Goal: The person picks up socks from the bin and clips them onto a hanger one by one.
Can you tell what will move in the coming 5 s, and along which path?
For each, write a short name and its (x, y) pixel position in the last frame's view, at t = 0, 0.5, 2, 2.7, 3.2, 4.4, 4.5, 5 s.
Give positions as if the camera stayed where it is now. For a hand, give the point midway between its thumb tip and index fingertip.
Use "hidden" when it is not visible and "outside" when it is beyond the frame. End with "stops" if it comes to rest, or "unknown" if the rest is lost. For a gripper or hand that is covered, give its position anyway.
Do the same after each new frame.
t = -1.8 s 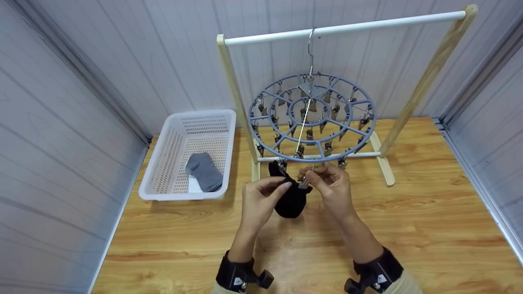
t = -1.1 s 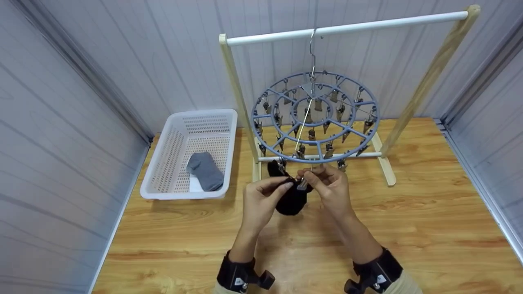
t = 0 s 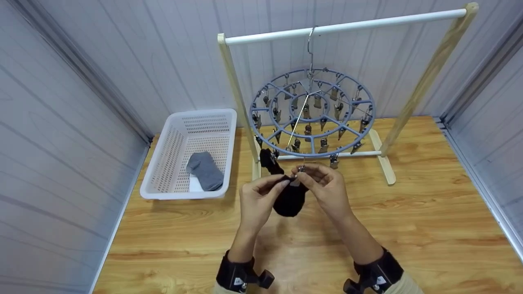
black sock: (289, 198) (276, 195) (253, 187) (265, 195) (270, 190) (283, 179) stops
left hand: (284, 178) (270, 173) (241, 168) (256, 174) (258, 175) (268, 178) stops

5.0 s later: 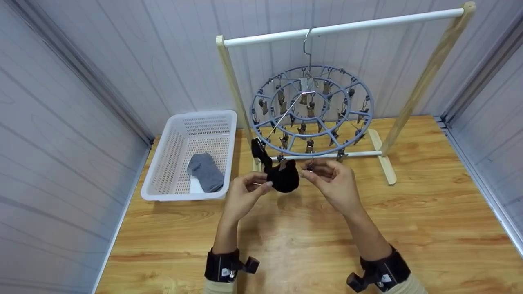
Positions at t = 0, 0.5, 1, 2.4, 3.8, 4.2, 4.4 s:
left hand: (267, 179) (258, 178) (247, 174) (209, 145) (194, 160) stops

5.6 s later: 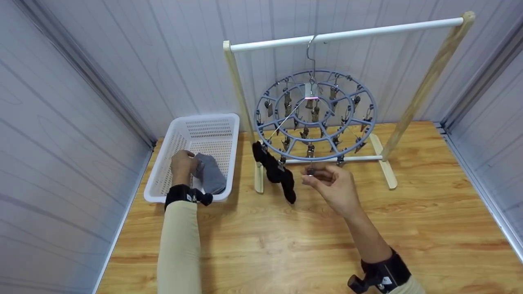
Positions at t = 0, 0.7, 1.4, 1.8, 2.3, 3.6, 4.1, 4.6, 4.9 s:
gray sock: (210, 174) (210, 174) (211, 174) (212, 174) (212, 171) (212, 160) (223, 164) (242, 182) (259, 190)
left hand: (191, 157) (194, 164) (193, 164) (195, 160) (201, 157) (200, 141) (211, 144) (229, 164) (248, 171)

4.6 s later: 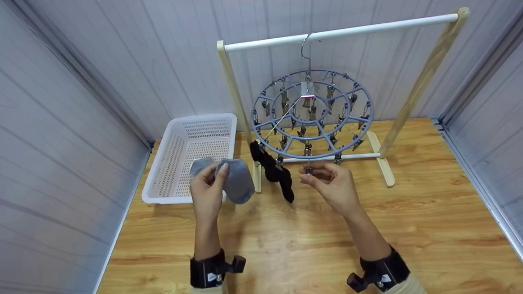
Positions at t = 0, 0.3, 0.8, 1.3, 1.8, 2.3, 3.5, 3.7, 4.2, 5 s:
gray sock: (238, 180) (254, 186) (269, 190) (281, 195) (284, 198) (289, 200) (289, 200) (289, 200) (283, 199) (261, 194)
left hand: (224, 164) (243, 170) (261, 175) (278, 179) (281, 180) (287, 182) (286, 182) (286, 183) (279, 180) (254, 174)

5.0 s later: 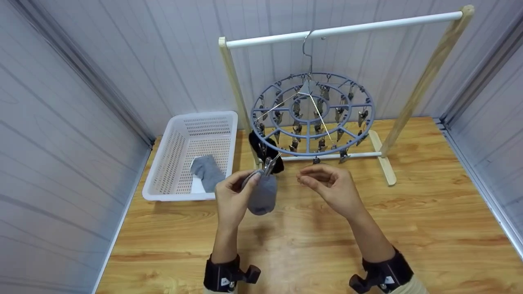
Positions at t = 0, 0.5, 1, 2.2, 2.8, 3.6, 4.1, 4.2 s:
gray sock: (262, 194) (257, 191) (257, 192) (265, 195) (281, 184) stops
left hand: (255, 172) (247, 171) (248, 172) (259, 175) (257, 176) (238, 165) (213, 145) (212, 143)

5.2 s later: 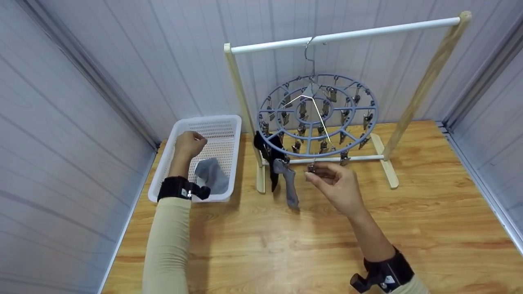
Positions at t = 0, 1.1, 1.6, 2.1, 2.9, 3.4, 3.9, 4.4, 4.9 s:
left hand: (201, 138) (195, 157) (199, 162) (199, 163) (201, 157) (200, 157) (203, 161) stops

